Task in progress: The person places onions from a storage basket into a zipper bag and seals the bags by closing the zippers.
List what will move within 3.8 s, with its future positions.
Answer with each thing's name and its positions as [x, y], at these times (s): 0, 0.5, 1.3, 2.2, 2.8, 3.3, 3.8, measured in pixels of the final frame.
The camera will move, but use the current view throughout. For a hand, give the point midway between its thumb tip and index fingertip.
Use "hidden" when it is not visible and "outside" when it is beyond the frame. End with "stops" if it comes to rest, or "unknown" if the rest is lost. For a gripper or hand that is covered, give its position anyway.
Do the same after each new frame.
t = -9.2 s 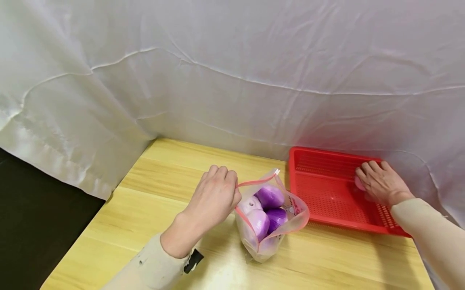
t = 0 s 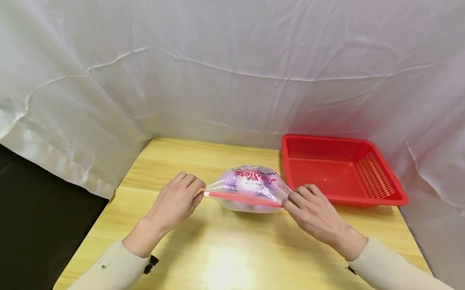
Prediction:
clear zipper bag of onions with red zipper: hidden [248, 189] [252, 189] [254, 186] stops

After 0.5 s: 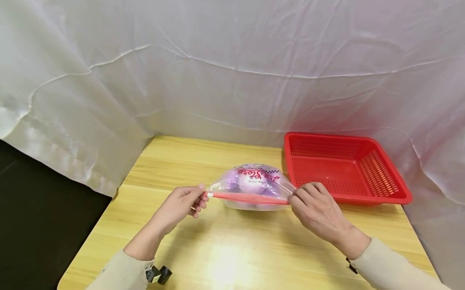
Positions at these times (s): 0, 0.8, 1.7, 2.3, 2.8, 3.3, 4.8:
clear zipper bag of onions with red zipper: [251, 188] [255, 187] [257, 185] [260, 181] [259, 182] stops
left hand: [207, 196] [208, 189] [215, 188] stops
right hand: [295, 200] [304, 195] [304, 181] [240, 192] [217, 183] [218, 184] [226, 184]

